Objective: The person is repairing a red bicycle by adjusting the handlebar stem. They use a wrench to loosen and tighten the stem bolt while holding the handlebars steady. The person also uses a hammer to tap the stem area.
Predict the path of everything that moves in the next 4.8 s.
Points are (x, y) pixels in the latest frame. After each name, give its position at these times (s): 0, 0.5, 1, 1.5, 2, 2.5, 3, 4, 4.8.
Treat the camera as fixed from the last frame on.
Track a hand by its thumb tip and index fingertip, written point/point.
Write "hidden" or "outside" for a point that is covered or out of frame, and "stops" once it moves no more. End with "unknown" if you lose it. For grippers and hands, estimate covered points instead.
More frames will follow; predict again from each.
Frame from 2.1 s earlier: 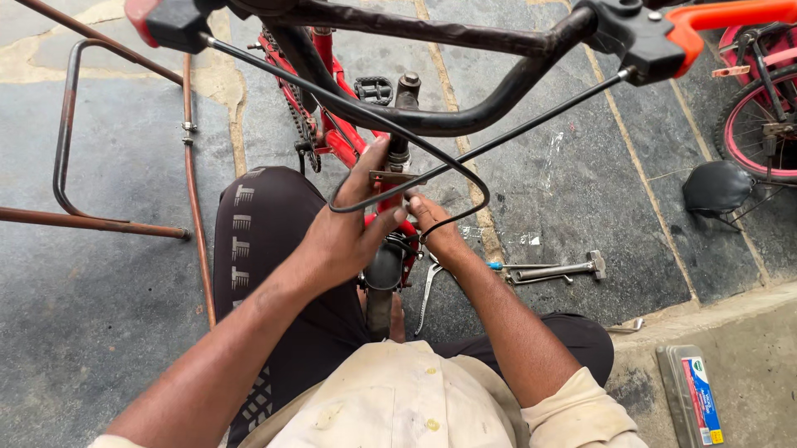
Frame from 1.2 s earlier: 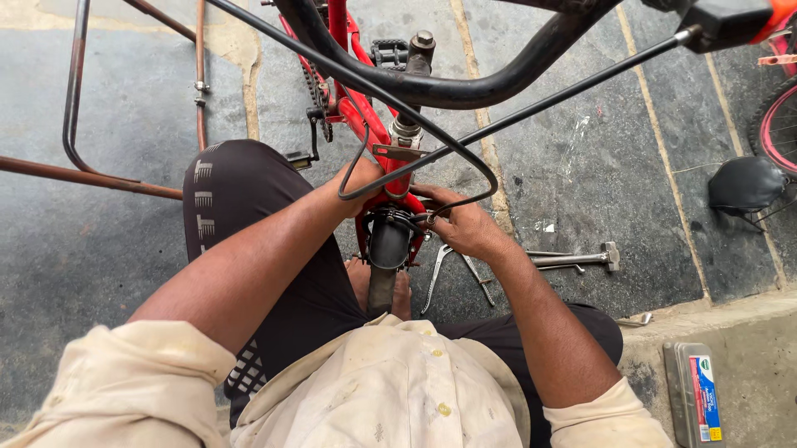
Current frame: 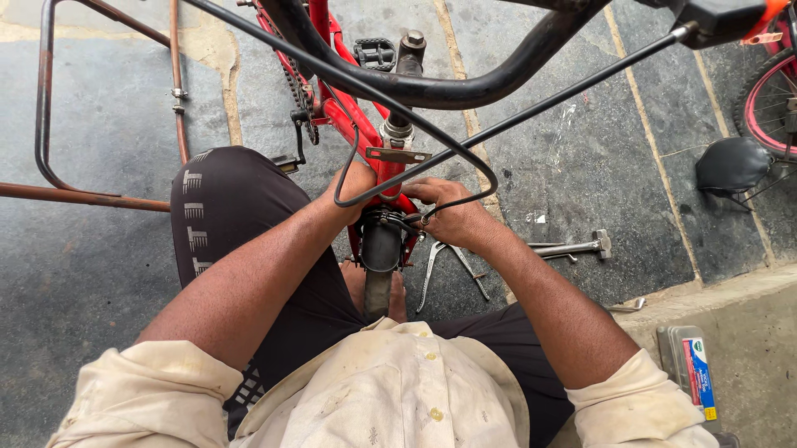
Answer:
small red bicycle: (390, 172) (384, 174) (387, 183) (388, 168) (393, 134) (384, 61) (399, 40) (379, 71) (457, 94)
left hand: (390, 178)/(390, 176) (392, 174)/(392, 180) (384, 189)/(383, 186) (356, 169)/(352, 145) (424, 126)/(373, 65) (414, 11)/(399, 6) outside (403, 15)/(391, 20) outside
right hand: (408, 224)/(397, 190) (399, 221)/(391, 194) (398, 222)/(400, 201) (412, 221)/(404, 192) (420, 192)/(411, 164) (416, 175)/(436, 162) (398, 200)/(429, 187) (446, 268)/(459, 259) (390, 241)/(424, 215)

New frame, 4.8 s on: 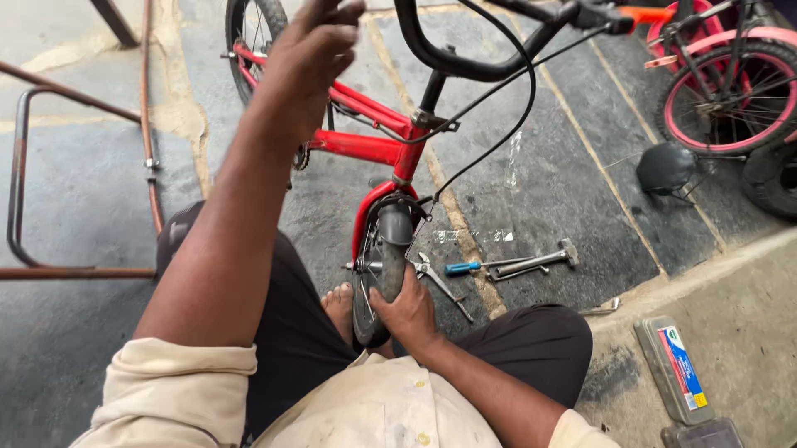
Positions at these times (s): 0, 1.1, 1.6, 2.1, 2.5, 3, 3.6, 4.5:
small red bicycle: (408, 152) (346, 132) (321, 123) (339, 138) (325, 149) (322, 153) (334, 192) (339, 207)
left hand: (347, 37)/outside outside outside outside outside/(202, 29) outside/(192, 34) (224, 37)/(220, 68) (311, 157)/(322, 134)
right hand: (369, 296)/(399, 265) (409, 254)/(422, 222) (388, 247)/(399, 220) (333, 312)/(364, 280) (378, 288)/(400, 260) (368, 293)/(391, 273) (355, 338)/(379, 309) (431, 289)/(437, 279)

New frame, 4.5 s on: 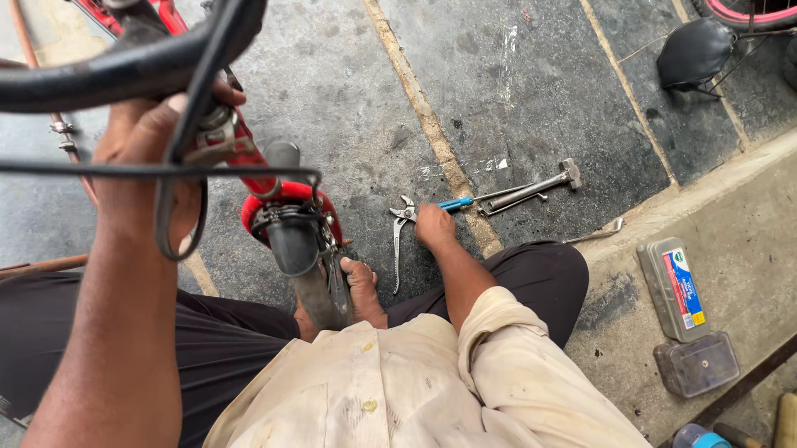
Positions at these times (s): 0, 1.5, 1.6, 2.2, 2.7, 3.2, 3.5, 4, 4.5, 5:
small red bicycle: (249, 168) (283, 172) (284, 176) (265, 170) (282, 175) (292, 188) (288, 184) (291, 181) (289, 174) (297, 179)
silver groove-joint pliers: (405, 227) (398, 224) (399, 236) (399, 236) (399, 236) (399, 222) (409, 237) (399, 225) (390, 172) (350, 156)
blue-handled screwdriver: (474, 199) (474, 199) (474, 199) (485, 194) (499, 187) stops
left hand: (187, 107)/(202, 69) (330, 101)/(325, 93) (333, 99)/(328, 91) (336, 116)/(339, 105) (339, 114)/(338, 108) (348, 122)/(343, 120) (342, 123)/(345, 113) (345, 120)/(339, 121) (350, 144)/(345, 105) (339, 88)/(339, 91)
right hand: (419, 225)/(425, 214) (399, 195)/(401, 192) (412, 206)/(416, 203) (445, 216)/(443, 219) (410, 215)/(412, 203) (408, 223)/(411, 220) (427, 214)/(426, 212) (402, 232)/(409, 222) (391, 150)/(385, 151) (379, 135)/(384, 130)

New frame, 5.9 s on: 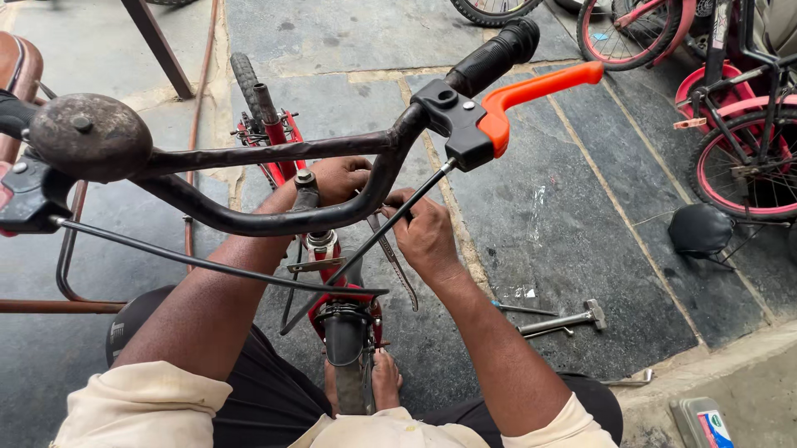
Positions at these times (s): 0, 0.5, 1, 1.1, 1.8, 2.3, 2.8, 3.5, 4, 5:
small red bicycle: (329, 264) (326, 265) (318, 271) stops
silver groove-joint pliers: (389, 249) (389, 250) (374, 213) (370, 211) (389, 222) (386, 227) (378, 226) (368, 247) (369, 256) (372, 238)
left hand: (371, 176)/(371, 178) (371, 170)/(375, 177) (339, 174)/(351, 181) (335, 174)/(347, 185) (327, 202)/(345, 209) (303, 200)/(332, 207) (315, 206)/(334, 209) (310, 203)/(328, 224) (318, 209)/(335, 206) (323, 217)/(339, 208)
right hand: (387, 208)/(387, 200) (366, 201)/(372, 185) (410, 219)/(405, 200) (411, 223)/(401, 199) (444, 240)/(402, 184) (443, 242)/(406, 195) (432, 229)/(408, 195) (424, 270)/(391, 222) (406, 261)/(386, 215) (394, 245)/(380, 207)

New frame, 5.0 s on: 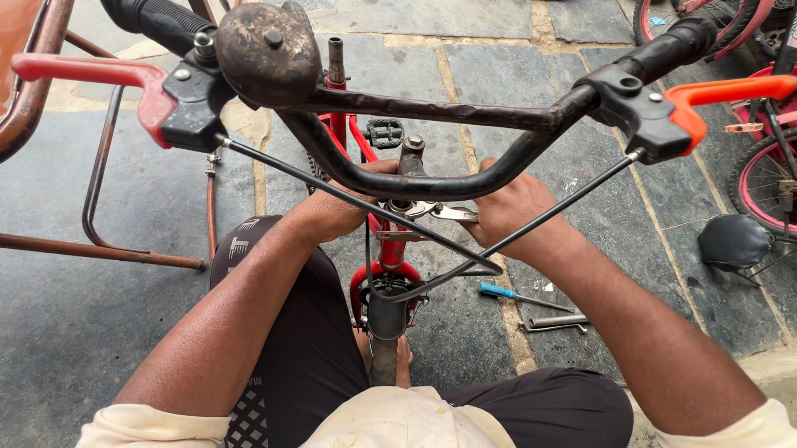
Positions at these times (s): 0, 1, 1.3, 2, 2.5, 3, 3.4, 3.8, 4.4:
small red bicycle: (394, 243) (383, 243) (381, 238) (381, 240) (381, 243) (377, 239) (385, 244) stops
silver groove-joint pliers: (448, 212) (461, 224) (453, 217) (450, 193) (450, 192) (447, 185) (462, 237) (452, 206) (455, 228)
left hand: (407, 184)/(416, 177) (414, 256)/(394, 182) (411, 253)/(378, 172) (412, 256)/(376, 179) (392, 236)/(379, 176) (391, 235)/(375, 179) (396, 237)/(376, 166) (399, 236)/(389, 207) (396, 231)/(386, 190)
right hand: (466, 221)/(456, 181) (496, 222)/(505, 218) (494, 201)/(498, 203) (481, 188)/(489, 190) (474, 188)/(484, 187) (464, 180)/(469, 170) (507, 238)/(513, 230) (490, 199)/(493, 198) (491, 218)/(495, 213)

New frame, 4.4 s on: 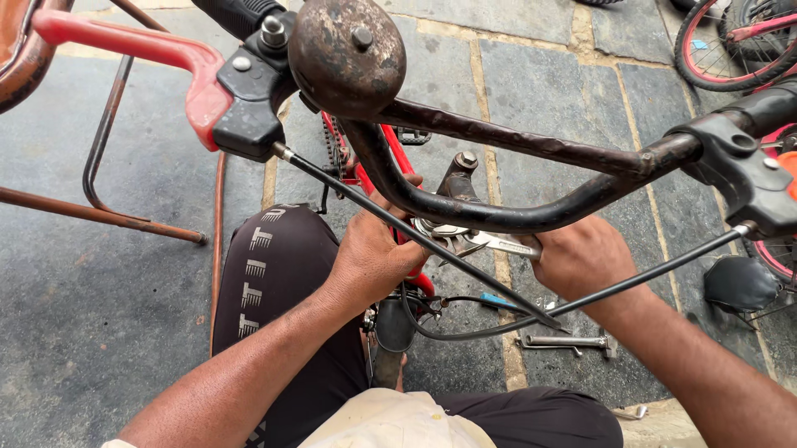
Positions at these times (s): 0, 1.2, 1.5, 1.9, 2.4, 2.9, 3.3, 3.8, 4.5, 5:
small red bicycle: (411, 251) (430, 242) (430, 245) (442, 243) (439, 244) (421, 243) (419, 244) (418, 240) (417, 236) (424, 241)
silver groove-joint pliers: (486, 239) (539, 171) (525, 170) (497, 202) (512, 239) (493, 247) (492, 244) (492, 241) (495, 197) (506, 234)
left hand: (429, 237)/(424, 191) (523, 175)/(528, 175) (515, 171)/(512, 175) (523, 167)/(523, 172) (450, 160)/(454, 149) (438, 251)/(439, 210) (436, 245)/(431, 214) (449, 245)/(434, 216) (446, 239)/(424, 212) (451, 248)/(445, 206)
right hand: (527, 235)/(532, 231) (546, 227)/(572, 202) (522, 226)/(542, 206) (484, 240)/(469, 231) (541, 282)/(555, 229) (531, 259)/(522, 209) (532, 244)/(534, 210) (515, 239)/(552, 247) (490, 189)/(526, 190) (537, 252)/(531, 235)

